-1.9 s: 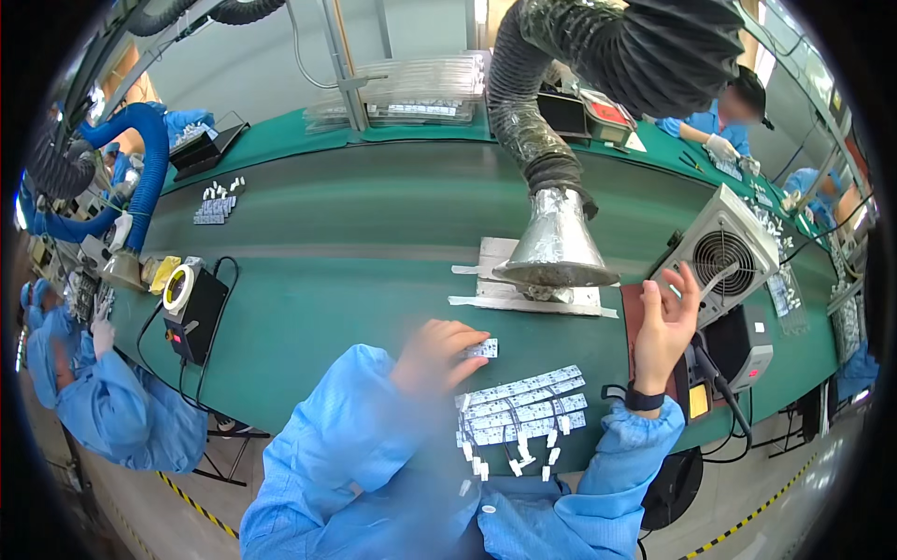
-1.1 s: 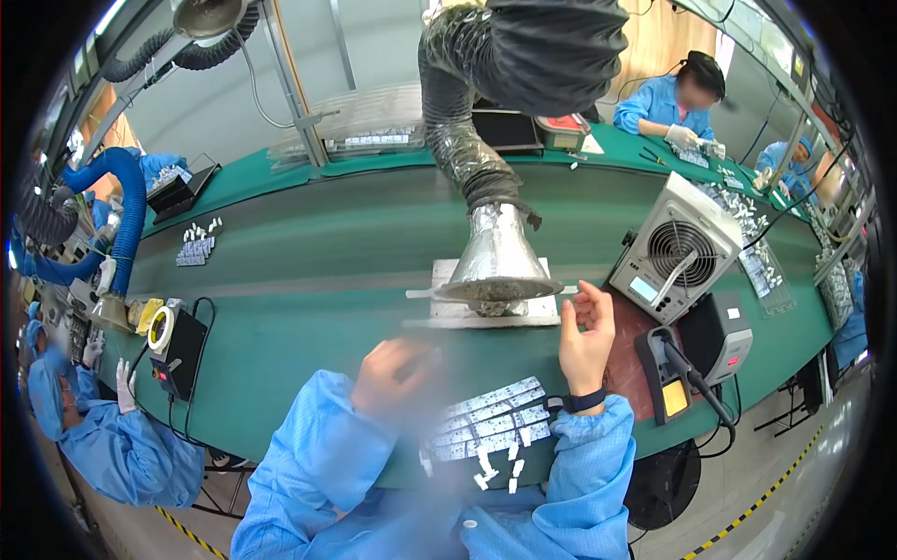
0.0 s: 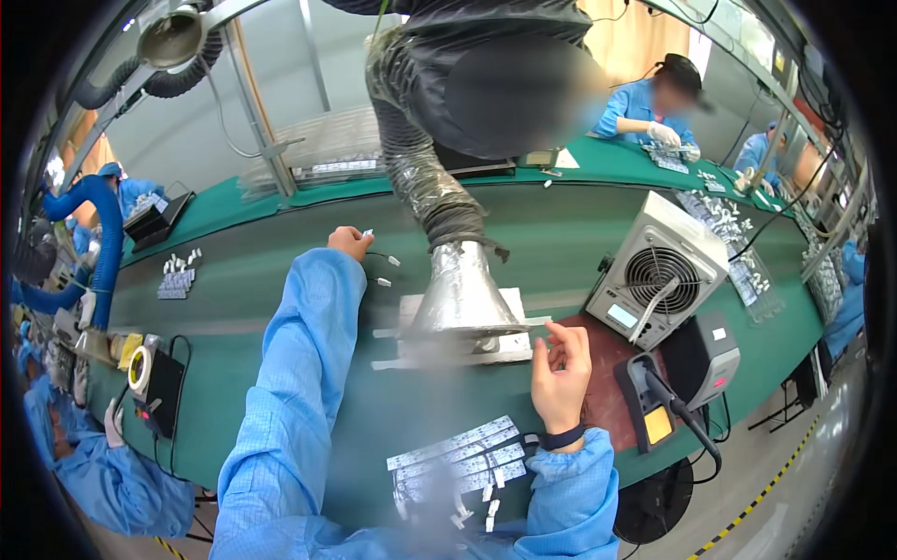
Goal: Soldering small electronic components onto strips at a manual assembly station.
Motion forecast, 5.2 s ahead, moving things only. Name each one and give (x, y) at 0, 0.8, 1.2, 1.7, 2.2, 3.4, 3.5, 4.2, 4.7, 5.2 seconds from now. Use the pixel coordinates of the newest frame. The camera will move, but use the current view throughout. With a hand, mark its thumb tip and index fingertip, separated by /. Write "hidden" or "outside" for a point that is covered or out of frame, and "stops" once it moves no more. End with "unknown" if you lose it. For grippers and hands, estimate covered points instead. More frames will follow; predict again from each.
short LED strip with two connector wires: (367, 235) (359, 325) (309, 343) (308, 365) stops
long LED strip with connector wires: (451, 444) (451, 444) (451, 444) (460, 436) (465, 408) (448, 395) stops
black soldering iron: (677, 406) (677, 406) (677, 406) (677, 406) (677, 406) (529, 409) (508, 416) (463, 421) (465, 422) (483, 420)
left hand: (372, 236)/(362, 241) (364, 324)/(349, 308) (320, 344)/(305, 331) (452, 453)/(448, 427) (450, 421)/(454, 396) (434, 421)/(441, 395) stops
right hand: (541, 343)/(547, 327) (540, 336)/(544, 322) (540, 341)/(544, 330) (592, 355)/(595, 342) (714, 440)/(714, 433) (609, 399)/(579, 418) (578, 411)/(554, 425) (514, 423)/(507, 428) (513, 422)/(506, 427) (537, 420)/(525, 426)

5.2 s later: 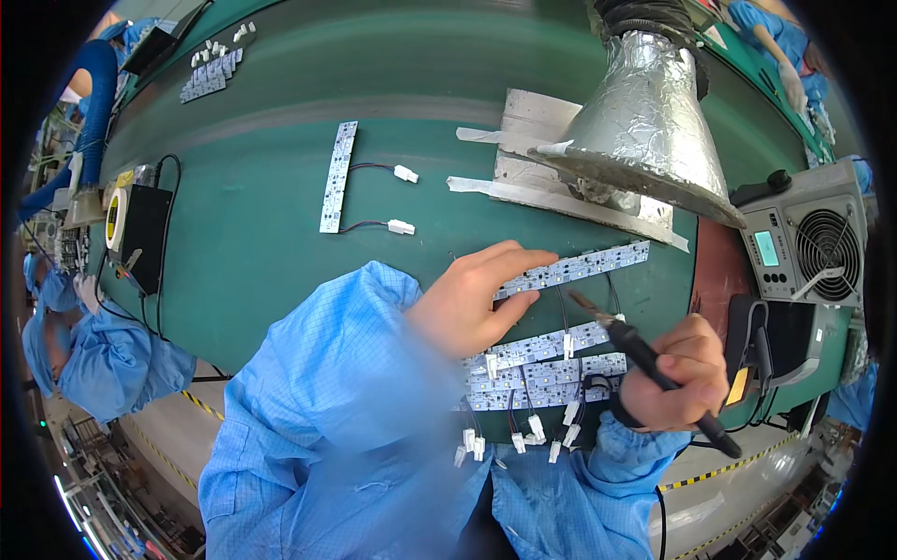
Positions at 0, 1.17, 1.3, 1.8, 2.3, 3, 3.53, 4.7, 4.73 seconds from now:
long LED strip with connector wires: (569, 269) (572, 268) (573, 268) (574, 268) (576, 267) (578, 268) (573, 268) (461, 203) (461, 203)
long LED strip with connector wires: (544, 346) (544, 346) (544, 346) (544, 346) (544, 346) (544, 346) (544, 346) (575, 307) (577, 290)
black soldering iron: (646, 358) (681, 334) (681, 334) (718, 320) (715, 315) (714, 314) (734, 312) (741, 316) (742, 317)
left hand: (531, 296)/(552, 259) (530, 297)/(547, 260) (530, 297)/(547, 260) (529, 295)/(547, 258) (526, 295)/(543, 258) (528, 295)/(545, 258) (520, 292)/(533, 252) (523, 350)/(530, 317) (528, 339)/(534, 303)
right hand: (712, 388)/(671, 368) (738, 338)/(694, 336) (737, 336)/(693, 337) (777, 327)/(737, 337) (765, 312)/(729, 321) (764, 308)/(728, 320) (783, 316)/(749, 317) (790, 322)/(757, 318) (791, 324)/(758, 320)

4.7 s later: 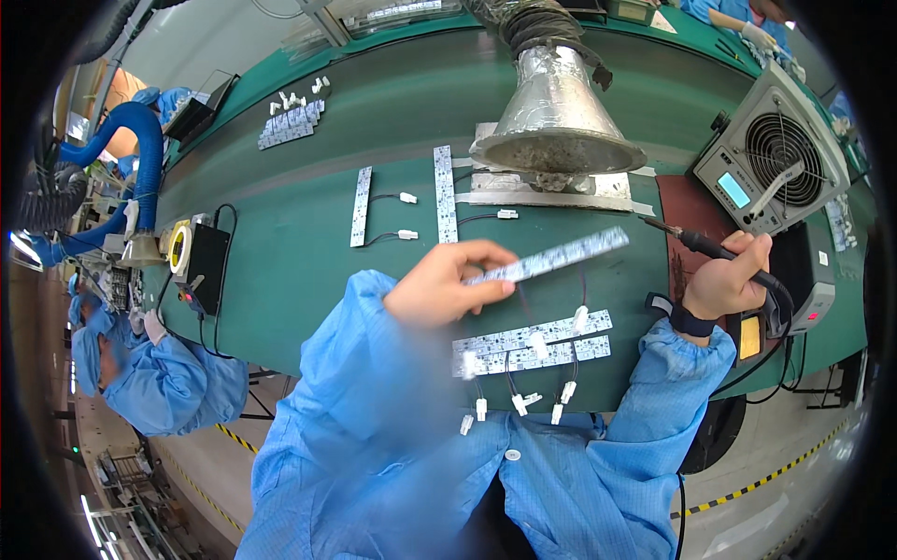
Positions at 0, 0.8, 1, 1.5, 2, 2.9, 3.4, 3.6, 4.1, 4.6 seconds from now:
black soldering iron: (712, 249) (585, 295) (584, 293) (586, 292) (584, 292) (636, 261) (634, 260) (634, 259) (676, 249) (671, 240)
left hand: (508, 302)/(515, 278) (507, 284)/(521, 247) stops
right hand: (763, 236)/(730, 247) (640, 288)/(615, 297) (640, 285)/(615, 292) (639, 281)/(614, 290) (637, 281)/(613, 290) (697, 237)/(663, 264) (692, 232)/(660, 261) (693, 232)/(659, 261) (732, 226)/(702, 255) (722, 214)/(692, 241)

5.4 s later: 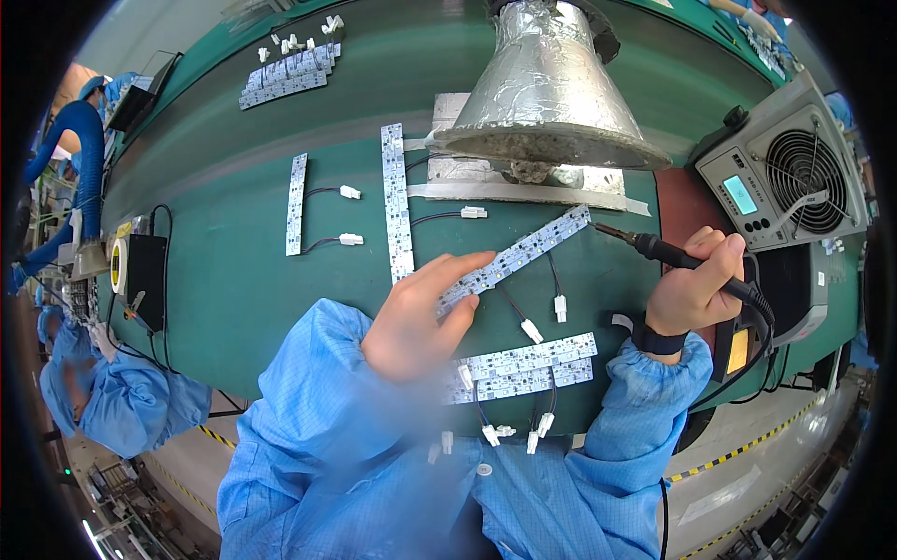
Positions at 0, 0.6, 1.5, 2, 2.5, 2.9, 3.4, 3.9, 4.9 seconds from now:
long LED strip with connector wires: (514, 256) (507, 258) (377, 210) stops
long LED strip with connector wires: (517, 360) (517, 360) (517, 360) (517, 360) (517, 360) (514, 358) (498, 287) (504, 281) (504, 280)
black soldering iron: (674, 256) (702, 255) (694, 256) (692, 245) (695, 253) (698, 261) (702, 273) (586, 360) (570, 350)
left hand: (469, 300)/(488, 258) (473, 301)/(477, 255) (395, 245)/(370, 203) (340, 221)/(318, 192) (305, 205)/(287, 189) (485, 367)/(486, 331) (482, 318)/(495, 270) stops
right hand: (739, 237)/(700, 261) (762, 247)/(723, 254) (751, 239)/(714, 257) (735, 234)/(723, 217) (758, 236)/(720, 235) (767, 240)/(720, 237) (775, 273)/(728, 285) (656, 368)/(618, 360) (638, 360)/(608, 351)

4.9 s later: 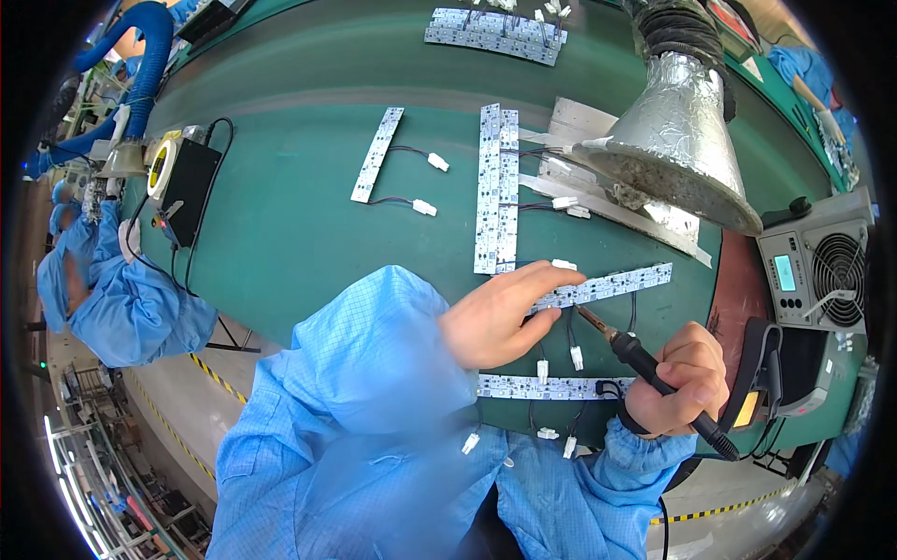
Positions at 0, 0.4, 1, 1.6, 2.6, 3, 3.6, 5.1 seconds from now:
long LED strip with connector wires: (596, 288) (596, 289) (598, 287) (597, 289) (603, 287) (605, 287) (602, 287) (482, 190)
black soldering iron: (646, 365) (650, 366) (697, 345) (695, 343) (732, 330) (729, 327) (733, 328) (742, 323)
left hand: (554, 314)/(582, 278) (554, 315)/(583, 277) (553, 315)/(576, 278) (550, 314)/(576, 277) (549, 314)/(571, 281) (547, 312)/(572, 280) (545, 312)/(569, 280) (544, 63)/(520, 29)
right hand: (707, 384)/(670, 374) (710, 387)/(672, 374) (756, 348)/(716, 354) (753, 345)/(716, 347) (785, 326)/(752, 338) (783, 319)/(750, 337) (789, 327)/(754, 342) (789, 320)/(757, 325)

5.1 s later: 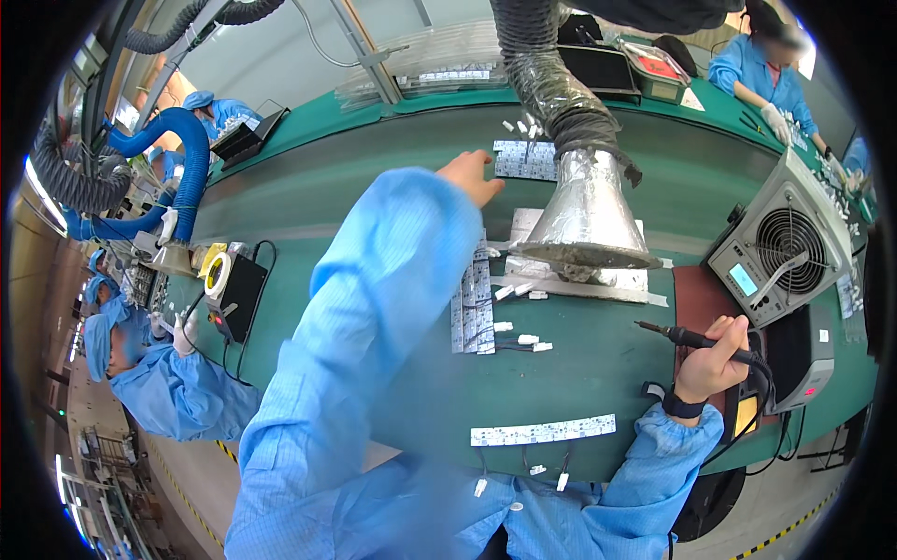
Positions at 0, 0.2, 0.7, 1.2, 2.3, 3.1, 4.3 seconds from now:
bunch of LED strips with white connectors: (530, 160) (535, 163) (529, 162) (510, 161) (528, 156) (506, 162) (489, 164)
left hand: (503, 185)/(483, 158) (527, 186)/(507, 146) (511, 186)/(505, 146) (480, 179)/(473, 139) (530, 180)/(531, 135) (493, 185)/(481, 129) (454, 181)/(468, 132)

